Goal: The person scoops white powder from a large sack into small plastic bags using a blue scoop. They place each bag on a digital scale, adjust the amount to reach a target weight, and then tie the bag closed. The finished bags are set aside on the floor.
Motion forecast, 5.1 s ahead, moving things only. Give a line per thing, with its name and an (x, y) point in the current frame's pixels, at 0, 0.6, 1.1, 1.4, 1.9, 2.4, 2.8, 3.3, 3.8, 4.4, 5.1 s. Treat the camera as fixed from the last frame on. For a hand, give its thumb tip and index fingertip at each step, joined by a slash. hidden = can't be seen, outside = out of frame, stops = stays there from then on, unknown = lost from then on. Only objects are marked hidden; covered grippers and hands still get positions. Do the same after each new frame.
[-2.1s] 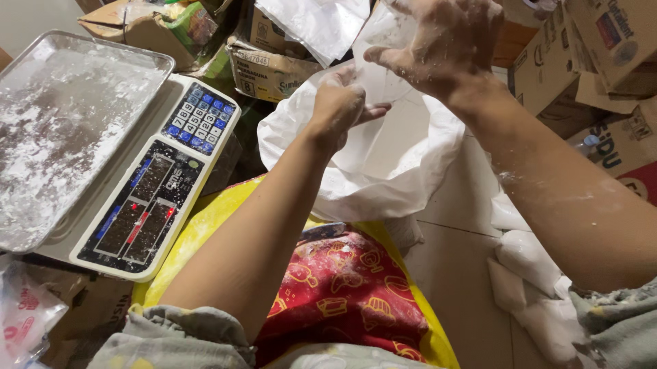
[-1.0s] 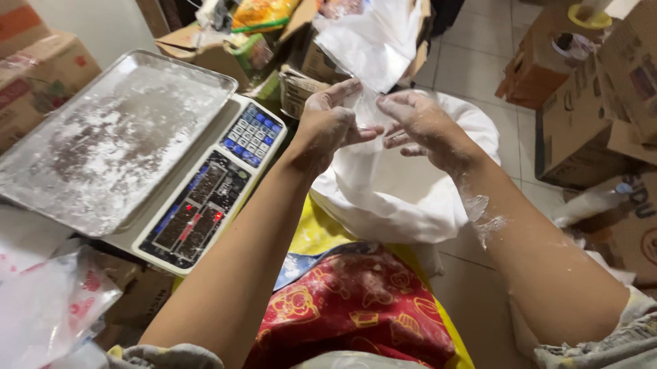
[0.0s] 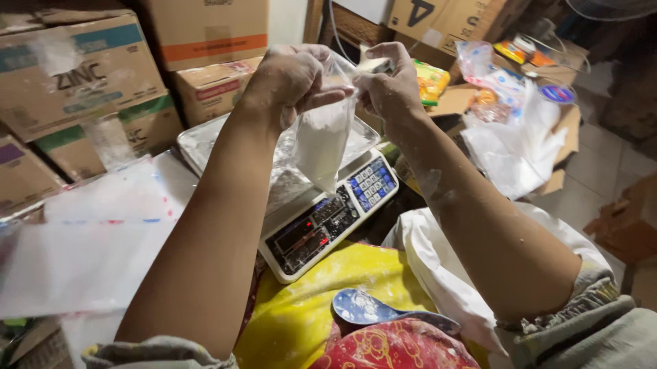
small clear plastic bag of white powder: (324, 131) (295, 136) (292, 128) (292, 128) (292, 128) (293, 123) (296, 127) (303, 129) (298, 127) stops
blue plastic scoop: (378, 311) (378, 311) (376, 314) (371, 312) (366, 179) (336, 75) (314, 96) (332, 109) (362, 105) (368, 109) (368, 100)
left hand: (315, 83)/(337, 59) (284, 82)/(291, 76) (250, 141)/(258, 140) (259, 159)/(264, 161) (272, 138)/(266, 134) (288, 130)/(260, 112) (291, 141)/(265, 119) (292, 148)/(272, 115) (266, 153)/(260, 123) (261, 149)/(254, 127) (265, 145)/(260, 126)
right hand: (357, 80)/(370, 54) (333, 160)/(340, 140) (417, 334)/(413, 307) (412, 320)/(411, 311) (419, 199)/(410, 188) (373, 82)/(369, 71) (353, 95)/(348, 98) (377, 104)/(380, 111) (411, 110)/(412, 116) (418, 115)/(418, 118) (419, 108)/(421, 111)

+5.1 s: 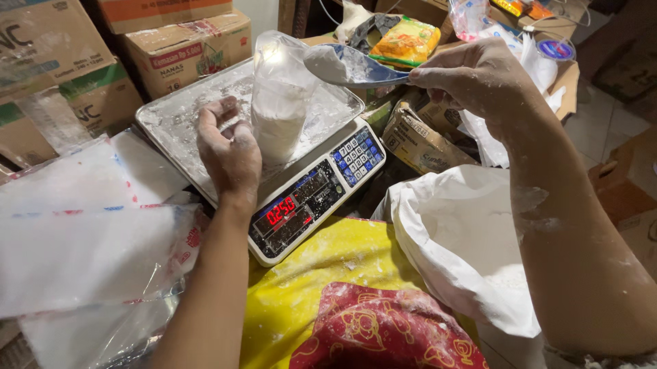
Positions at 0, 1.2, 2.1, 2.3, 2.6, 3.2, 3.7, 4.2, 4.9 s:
blue plastic scoop: (356, 69) (561, 175) (549, 221) (555, 224) (551, 227) (628, 190) (525, 209) (545, 194) (511, 245)
left hand: (242, 125)/(234, 102) (409, 162)/(411, 140) (501, 248)/(548, 217) (496, 244)/(547, 216) (485, 230)/(503, 212) (498, 170)/(491, 188) (473, 162)/(501, 190) (468, 175)/(480, 205) (468, 186)/(465, 175)
right hand: (414, 77)/(416, 80) (597, 203)/(596, 194) (603, 255)/(598, 247) (606, 258)/(602, 251) (602, 259)/(603, 249) (617, 253)/(627, 233) (589, 255)/(589, 233) (572, 259)/(565, 238) (566, 287)/(564, 307)

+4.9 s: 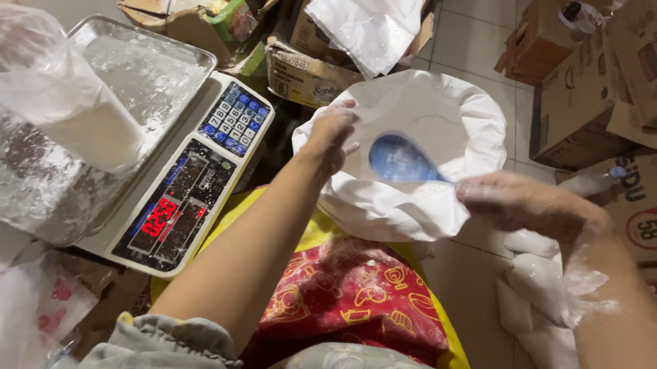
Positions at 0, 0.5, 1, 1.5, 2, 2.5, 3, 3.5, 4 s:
small clear plastic bag of white powder: (72, 100) (72, 100) (72, 100) (72, 100) (72, 100) (72, 100) (72, 100) (85, 100) (58, 111)
blue plastic scoop: (411, 164) (340, 272) (335, 285) stops
left hand: (358, 117)/(356, 104) (308, 83)/(359, 90) (404, 91)/(407, 101) (402, 79)/(429, 99) (399, 105)/(418, 108) (233, 111)/(212, 103) (27, 63)/outside (24, 13)/(20, 29) outside
right hand: (460, 190)/(465, 209) (390, 287)/(397, 296) (421, 90)/(392, 89) (408, 102)/(382, 98) (427, 79)/(423, 66) (270, 99)/(277, 90) (79, 16)/(114, 49) (79, 16)/(93, 16) outside

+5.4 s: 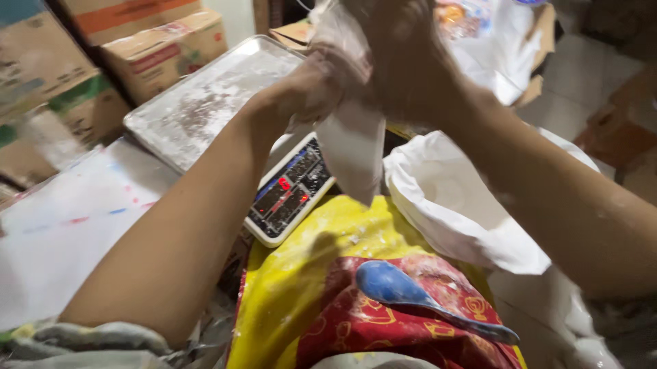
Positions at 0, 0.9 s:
left hand: (356, 79)/(362, 87) (471, 259)/(474, 262)
right hand: (335, 91)/(335, 22) (485, 282)/(502, 267)

